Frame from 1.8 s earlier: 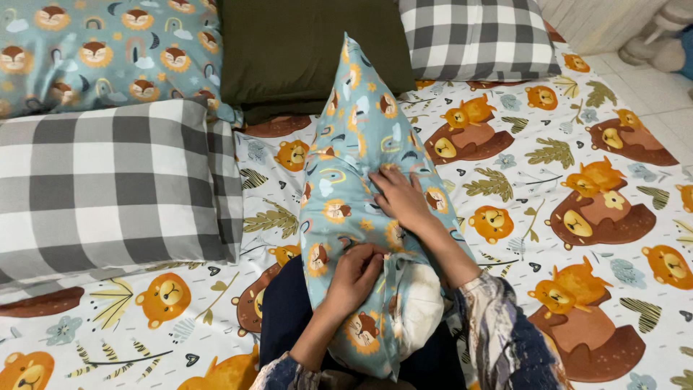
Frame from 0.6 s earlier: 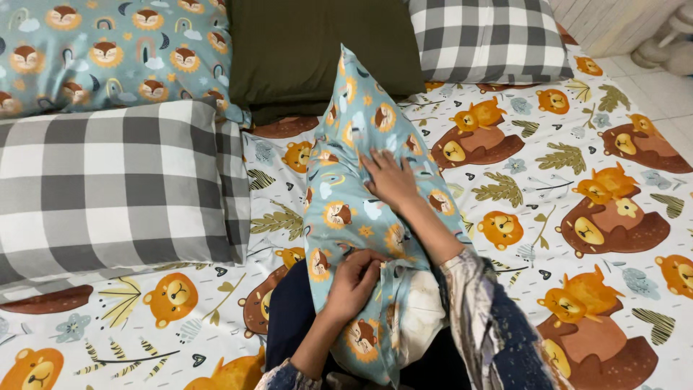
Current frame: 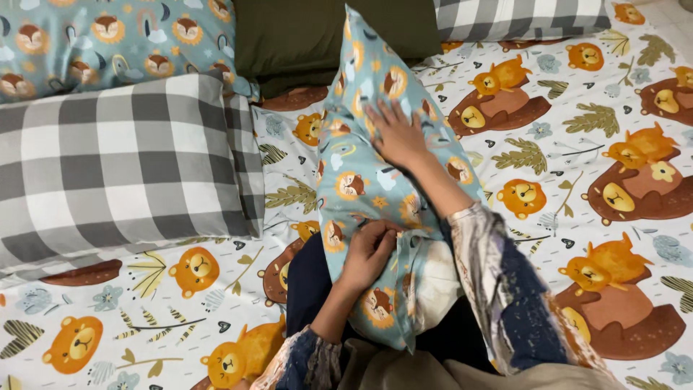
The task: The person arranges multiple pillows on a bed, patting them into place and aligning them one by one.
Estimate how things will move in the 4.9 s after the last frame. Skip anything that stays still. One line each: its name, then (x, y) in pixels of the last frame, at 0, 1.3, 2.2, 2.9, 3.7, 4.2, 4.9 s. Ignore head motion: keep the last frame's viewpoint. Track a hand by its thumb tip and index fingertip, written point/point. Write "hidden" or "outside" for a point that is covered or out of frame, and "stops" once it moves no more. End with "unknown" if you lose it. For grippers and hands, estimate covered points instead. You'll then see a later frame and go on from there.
teal lion-print pillow: (392, 184) (391, 181) (400, 184) (401, 189) (410, 188) (402, 182) (405, 195)
left hand: (393, 232)/(400, 233) (401, 228)/(406, 225) (411, 233)/(417, 232) (404, 237)/(411, 239) (418, 243)/(424, 241) (414, 237)/(417, 235) (412, 239)/(418, 241)
right hand: (371, 142)/(367, 110) (395, 175)/(388, 137) (460, 63)/(494, 21) (387, 104)/(391, 69) (419, 172)/(421, 145) (382, 193)/(383, 166) (388, 165)/(384, 140)

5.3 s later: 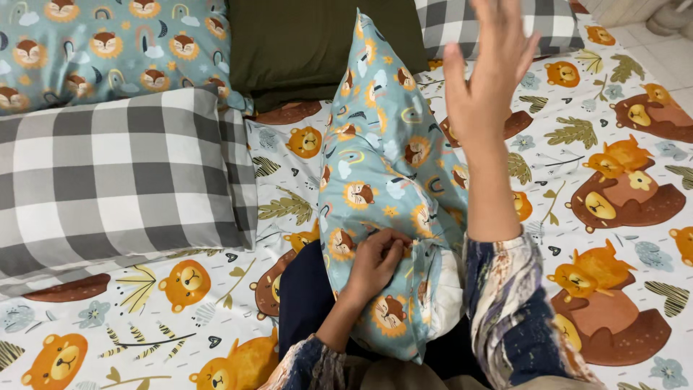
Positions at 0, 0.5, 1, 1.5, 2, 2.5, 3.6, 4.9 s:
teal lion-print pillow: (390, 193) (397, 189) (390, 193) (394, 190) (391, 195) (384, 189) (427, 207) (364, 171)
left hand: (400, 242)/(407, 242) (406, 242)/(413, 243) (400, 240)/(406, 239) (404, 238)/(408, 238) (401, 245)/(405, 247) (397, 241)/(404, 241) (336, 225)/(345, 219) (424, 248)/(429, 228)
right hand: (455, 59)/(477, 18) (497, 113)/(515, 71) (381, 171)/(376, 138) (399, 179)/(385, 148) (368, 172)/(364, 152) (431, 136)/(438, 105) (451, 218)/(445, 193) (505, 43)/(531, 1)

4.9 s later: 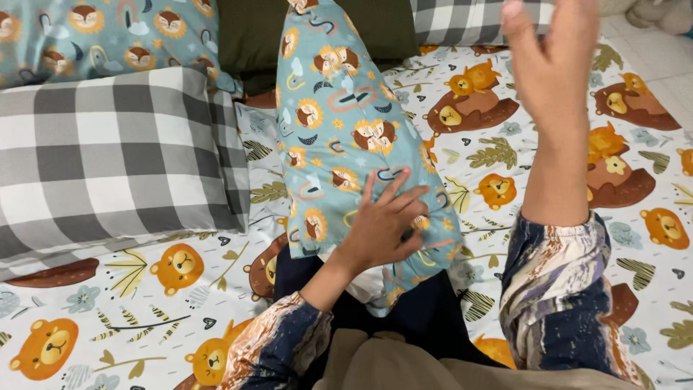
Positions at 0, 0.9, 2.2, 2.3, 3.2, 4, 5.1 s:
teal lion-print pillow: (357, 157) (343, 172) (330, 157) (329, 160) (330, 179) (331, 174) (396, 169)
left hand: (418, 235)/(423, 214) (423, 237)/(422, 227) (384, 232)/(383, 242) (388, 229)/(385, 240) (393, 235)/(390, 245) (384, 233)/(384, 241) (279, 56)/(303, 126)
right hand: (504, 23)/outside (334, 137)/(324, 115) (365, 179)/(357, 156) (378, 122)/(374, 80) (312, 122)/(306, 96) (353, 130)/(348, 96) (421, 278)/(443, 224)

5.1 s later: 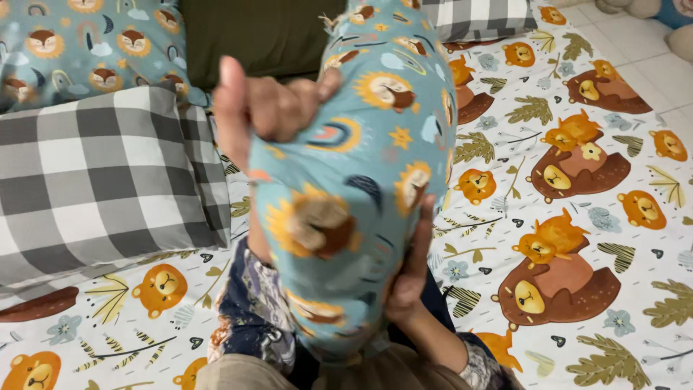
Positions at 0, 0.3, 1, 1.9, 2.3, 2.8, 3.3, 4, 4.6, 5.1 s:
teal lion-print pillow: (363, 173) (343, 173) (335, 163) (327, 173) (332, 184) (329, 153) (298, 78) outside outside outside
left hand: (228, 73)/(265, 140) (250, 79)/(252, 114) (330, 160)/(322, 143) (275, 266)/(235, 245) (276, 264)/(250, 264) (246, 212)/(218, 206) (165, 139)/(141, 110) outside outside (20, 25)/outside
right hand: (401, 278)/(417, 222) (301, 237)/(301, 201) (351, 155)/(354, 141) (421, 124)/(439, 111) (443, 128)/(455, 148) (444, 130)/(444, 142) (452, 102)/(448, 103) (253, 7)/(255, 9) (207, 50)/(211, 52) (167, 35)/outside

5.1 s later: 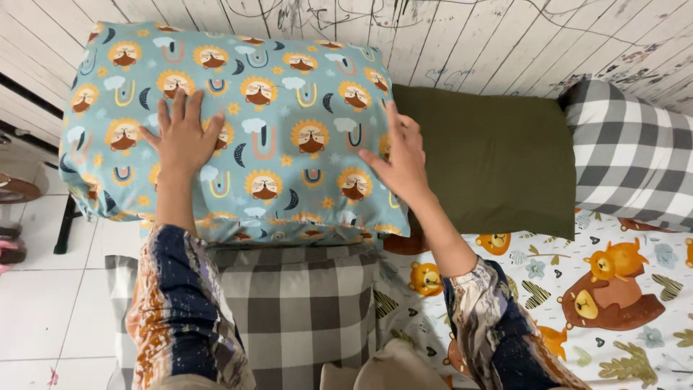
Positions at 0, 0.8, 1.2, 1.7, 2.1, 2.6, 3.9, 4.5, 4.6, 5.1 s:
teal lion-print pillow: (233, 130) (254, 150) (277, 144) stops
gray and white checkered pillow: (639, 157) (639, 157) (639, 157) (535, 128) (528, 133) (590, 169) (520, 326) (508, 338) (495, 345) (485, 338)
left hand: (219, 120)/(199, 94) (276, 146)/(262, 123) (418, 207)/(419, 200) (479, 190)/(458, 171) (462, 158)/(438, 155) (612, 199)/(599, 207) outside/(503, 376) (464, 358)/(458, 324) (443, 358)/(430, 326) outside/(361, 376)
right hand: (361, 160)/(393, 111) (403, 198)/(403, 175) (475, 233)/(471, 225) (508, 239)/(500, 234) (501, 234)/(496, 231) (569, 251)/(547, 244) (532, 362)/(543, 332) (492, 350)/(500, 320) (486, 342)/(491, 314) (669, 382)/(677, 389)

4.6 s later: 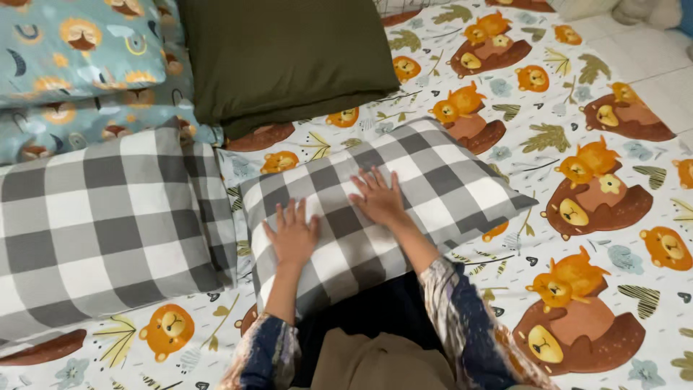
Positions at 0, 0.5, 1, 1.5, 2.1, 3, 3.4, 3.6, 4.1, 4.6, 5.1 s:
gray and white checkered pillow: (374, 206) (368, 210) (365, 240) (371, 238) (373, 240) (371, 239) (367, 236) (367, 230) (359, 222) (355, 182) (375, 199)
left hand: (317, 216)/(302, 197) (268, 260)/(247, 246) (284, 197)/(276, 179) (282, 213)/(275, 197) (283, 216)/(276, 199) (280, 219)/(273, 202) (279, 217)/(271, 200) (267, 202)/(257, 189) (233, 188)/(239, 198) (199, 193)/(217, 182) (197, 166)/(205, 162)
right hand: (351, 195)/(353, 176) (487, 175)/(501, 183) (431, 176)/(448, 138) (390, 198)/(402, 148) (437, 181)/(458, 142) (321, 232)/(324, 192) (392, 203)/(399, 178) (429, 170)/(442, 157) (492, 157)/(493, 172) (519, 161)/(501, 162) (576, 152)/(589, 131)

